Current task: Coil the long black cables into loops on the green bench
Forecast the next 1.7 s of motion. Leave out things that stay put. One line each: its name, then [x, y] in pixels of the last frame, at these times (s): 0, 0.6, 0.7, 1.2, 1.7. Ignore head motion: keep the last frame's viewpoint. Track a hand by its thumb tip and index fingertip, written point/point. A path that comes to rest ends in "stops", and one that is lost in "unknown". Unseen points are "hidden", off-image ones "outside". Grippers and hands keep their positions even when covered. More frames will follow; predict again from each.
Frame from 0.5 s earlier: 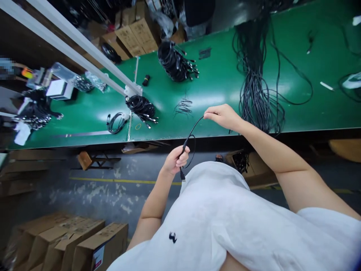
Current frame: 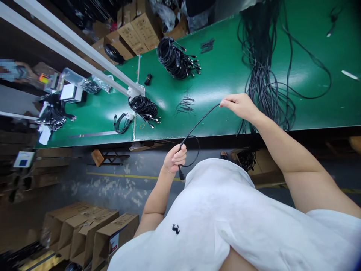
black cable with plugs: [192, 139] [175, 133] [180, 137] [206, 140] [205, 140]
left hand: [178, 143]/[181, 148] [162, 132]/[166, 126] [174, 132]/[180, 130] [197, 128]/[202, 133] [201, 133]/[200, 138]
right hand: [221, 102]/[220, 107] [218, 153]/[221, 155] [216, 153]/[219, 154] [210, 123]/[210, 127] [241, 96]/[243, 101]

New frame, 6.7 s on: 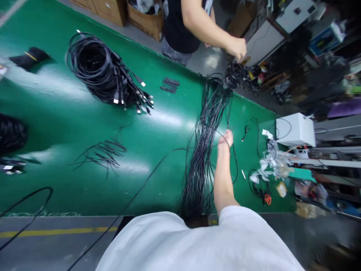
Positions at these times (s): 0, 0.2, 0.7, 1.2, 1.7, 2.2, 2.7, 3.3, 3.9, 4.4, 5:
black cable with plugs: hidden hidden [40, 268] hidden outside outside hidden outside outside outside outside
right hand: [232, 127]/[224, 132] [197, 173]/[193, 177] [179, 209]/[186, 187] [102, 242]/[111, 231] outside [129, 222]/[131, 217] [130, 244]/[128, 234] outside outside/[126, 265] outside [151, 241]/[154, 236]

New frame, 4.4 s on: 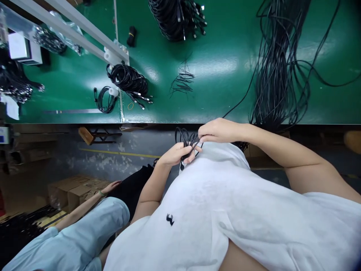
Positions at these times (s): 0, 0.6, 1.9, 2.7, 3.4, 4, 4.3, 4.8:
black cable with plugs: [186, 140] [172, 131] [207, 126] [223, 125] [217, 108] [221, 108] [202, 106] [194, 116]
left hand: [192, 146]/[197, 153] [158, 123]/[164, 117] [216, 132]/[213, 139] [229, 129]/[224, 136] [209, 105]/[214, 118] [210, 102]/[212, 111] [190, 103]/[197, 110] [181, 113]/[188, 123]
right hand: [200, 142]/[202, 144] [229, 126]/[230, 129] [214, 138]/[215, 139] [218, 118]/[216, 120] [220, 100]/[219, 101] [214, 96]/[214, 99] [210, 92]/[212, 101] [192, 106]/[196, 107]

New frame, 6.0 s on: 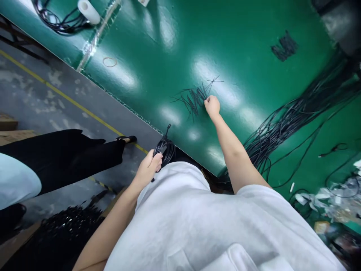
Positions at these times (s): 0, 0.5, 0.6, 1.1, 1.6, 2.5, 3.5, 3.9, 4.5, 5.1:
black cable with plugs: [164, 151] [177, 137] [182, 139] [167, 143] [161, 170] [174, 134] [200, 142] [204, 143] [175, 115] [167, 95]
black twist tie: [207, 99] [188, 154] [181, 149] [169, 148] hidden hidden hidden hidden [189, 122] hidden
left hand: [160, 153]/[160, 158] [172, 142]/[177, 147] [179, 147]/[180, 153] [169, 149]/[168, 151] [172, 158]/[168, 159] [176, 142]/[184, 132] [193, 151]/[196, 147] [201, 143]/[201, 144] [192, 122]/[193, 122] [162, 80]/[167, 85]
right hand: [206, 100]/[207, 102] [188, 149]/[188, 148] [181, 153]/[180, 153] [172, 150]/[170, 150] [168, 163]/[167, 157] [181, 136]/[182, 134] [194, 123]/[196, 123] [203, 130]/[203, 129] [192, 123]/[191, 130] [167, 129]/[170, 134]

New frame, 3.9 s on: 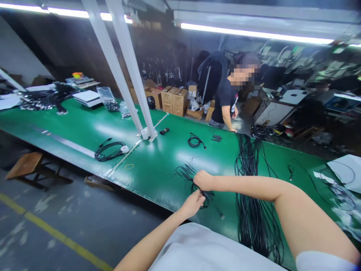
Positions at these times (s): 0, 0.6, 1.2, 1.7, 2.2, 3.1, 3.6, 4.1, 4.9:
black cable with plugs: [203, 194] [177, 182] [170, 171] [147, 161] [150, 161] stops
left hand: [202, 196]/[203, 199] [189, 183]/[190, 184] [165, 166]/[168, 168] [142, 162]/[141, 158] [162, 209]/[164, 207] outside outside outside outside
right hand: [199, 185]/[199, 185] [190, 184]/[191, 190] [174, 194]/[176, 201] [192, 225]/[191, 233] [257, 225]/[255, 224] outside unknown

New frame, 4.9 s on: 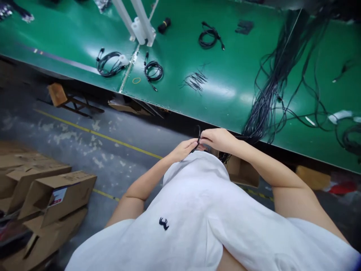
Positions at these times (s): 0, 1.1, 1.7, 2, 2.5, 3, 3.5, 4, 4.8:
black cable with plugs: [199, 139] [189, 141] [179, 122] [196, 133] [191, 131] [211, 143] [182, 118] [173, 114] [197, 130]
left hand: [199, 141]/[202, 143] [182, 116]/[189, 119] [162, 107]/[174, 105] [188, 117]/[194, 120] [185, 111]/[191, 114] [202, 131]/[202, 143] [145, 100]/[158, 91] [147, 102]/[157, 98] [198, 139]/[202, 143]
right hand: [201, 143]/[203, 144] [214, 153]/[213, 154] [230, 138]/[229, 140] [214, 147]/[214, 148] [219, 156]/[216, 156] [223, 128]/[216, 131] [282, 114]/[270, 113] [234, 151]/[231, 154] [221, 128]/[211, 132]

